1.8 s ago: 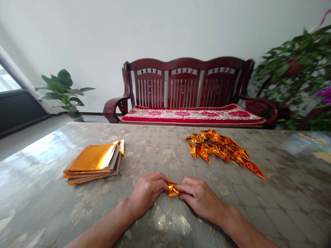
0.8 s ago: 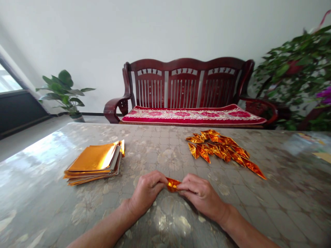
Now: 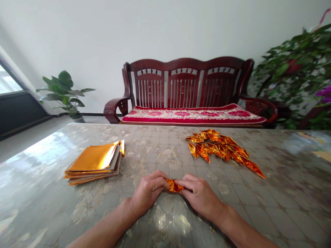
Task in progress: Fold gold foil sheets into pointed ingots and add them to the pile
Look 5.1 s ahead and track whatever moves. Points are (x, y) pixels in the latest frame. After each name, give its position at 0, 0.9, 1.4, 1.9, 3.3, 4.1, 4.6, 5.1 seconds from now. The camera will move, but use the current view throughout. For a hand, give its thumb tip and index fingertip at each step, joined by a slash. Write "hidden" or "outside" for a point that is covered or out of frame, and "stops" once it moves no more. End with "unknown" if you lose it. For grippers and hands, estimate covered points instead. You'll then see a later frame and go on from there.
folded gold foil ingot: (174, 186) (172, 180) (174, 180) (213, 157) (210, 154) (211, 155) stops
left hand: (167, 185)/(170, 191) (162, 180)/(165, 183) (164, 181)/(167, 182) (161, 178)/(163, 171) (166, 181)/(167, 186) (165, 180)/(167, 185) (166, 181)/(167, 186) (160, 176)/(164, 179)
right hand: (180, 188)/(171, 186) (182, 187)/(175, 182) (186, 182)/(180, 182) (217, 157)/(214, 157) (219, 161)/(212, 157) (225, 165)/(216, 154) (191, 182)/(180, 176) (187, 178)/(179, 178)

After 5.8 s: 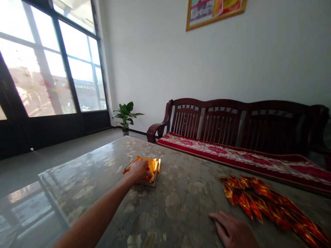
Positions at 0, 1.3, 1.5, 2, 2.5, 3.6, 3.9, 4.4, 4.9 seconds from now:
gold foil sheet with white back: (146, 165) (172, 186) (177, 191) (193, 211) (189, 212) (191, 219) (194, 206) (222, 223) (210, 210)
right hand: (218, 222)/(209, 217) (217, 219)/(207, 214) (216, 219)/(206, 209) (217, 225)/(206, 220) (215, 229)/(207, 226) (209, 227)/(207, 229) (214, 220)/(208, 204) (231, 212)/(223, 209) (226, 223)/(214, 208)

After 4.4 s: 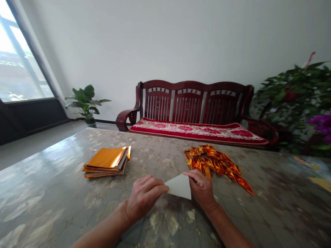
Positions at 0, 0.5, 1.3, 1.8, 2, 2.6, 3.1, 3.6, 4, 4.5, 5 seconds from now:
gold foil sheet with white back: (179, 187) (172, 180) (168, 175) stops
left hand: (163, 189)/(168, 189) (161, 186)/(166, 184) (161, 184)/(164, 186) (161, 183)/(160, 190) (160, 183)/(157, 189) (159, 182)/(156, 188) (159, 183)/(156, 190) (160, 184)/(155, 189) (160, 184)/(155, 188) (159, 184)/(155, 187) (163, 193)/(163, 193)
right hand: (188, 175)/(182, 175) (185, 184)/(176, 176) (177, 191)/(175, 190) (178, 183)/(182, 193) (178, 184)/(181, 192) (178, 183)/(181, 189) (177, 187)/(182, 193) (177, 187)/(182, 193) (177, 187)/(182, 193) (177, 187)/(182, 192) (176, 187)/(178, 188)

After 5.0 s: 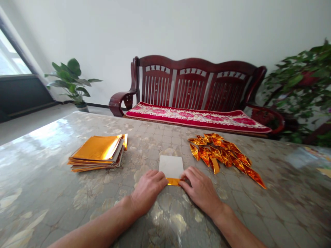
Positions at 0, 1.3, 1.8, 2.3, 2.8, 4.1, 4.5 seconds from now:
gold foil sheet with white back: (171, 170) (171, 167) (169, 165) (178, 164) (170, 168) stops
left hand: (166, 187)/(166, 186) (164, 182)/(163, 183) (162, 180)/(163, 183) (171, 180)/(172, 184) (175, 186)/(182, 178) (166, 174)/(164, 180) (165, 176)/(163, 182)
right hand: (181, 180)/(183, 182) (184, 179)/(185, 184) (185, 175)/(185, 181) (177, 178)/(177, 178) (186, 175)/(180, 169) (182, 176)/(181, 176) (182, 175)/(183, 178)

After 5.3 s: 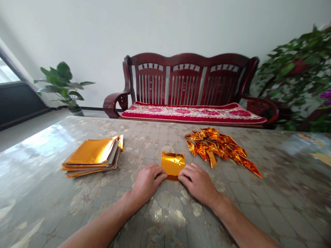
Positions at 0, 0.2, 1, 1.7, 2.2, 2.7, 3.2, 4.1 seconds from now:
gold foil sheet with white back: (173, 166) (173, 166) (172, 166) (172, 166) (172, 164) (172, 166) (169, 162) (166, 160)
left hand: (166, 174)/(165, 179) (165, 173)/(162, 179) (165, 172)/(159, 176) (165, 172)/(163, 170) (166, 184)/(169, 181) (160, 186)/(167, 177) (160, 179)/(160, 180) (163, 172)/(161, 174)
right hand: (179, 175)/(181, 180) (179, 173)/(181, 179) (180, 173)/(181, 176) (180, 173)/(180, 173) (176, 182)/(172, 178) (192, 184)/(182, 176) (187, 178)/(183, 174) (184, 168)/(182, 163)

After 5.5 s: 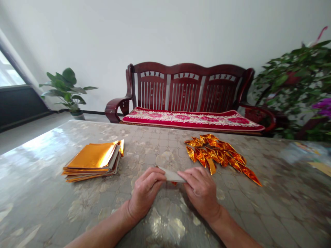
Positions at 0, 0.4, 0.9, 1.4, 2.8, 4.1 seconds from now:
left hand: (163, 178)/(166, 181) (164, 180)/(170, 178) (164, 182)/(165, 185) (166, 183)/(164, 189) (163, 181)/(163, 184) (164, 181)/(164, 184)
right hand: (184, 176)/(178, 172) (188, 176)/(180, 174) (179, 187)/(177, 185) (180, 184)/(177, 186) (182, 181)/(183, 185) (182, 182)/(182, 185)

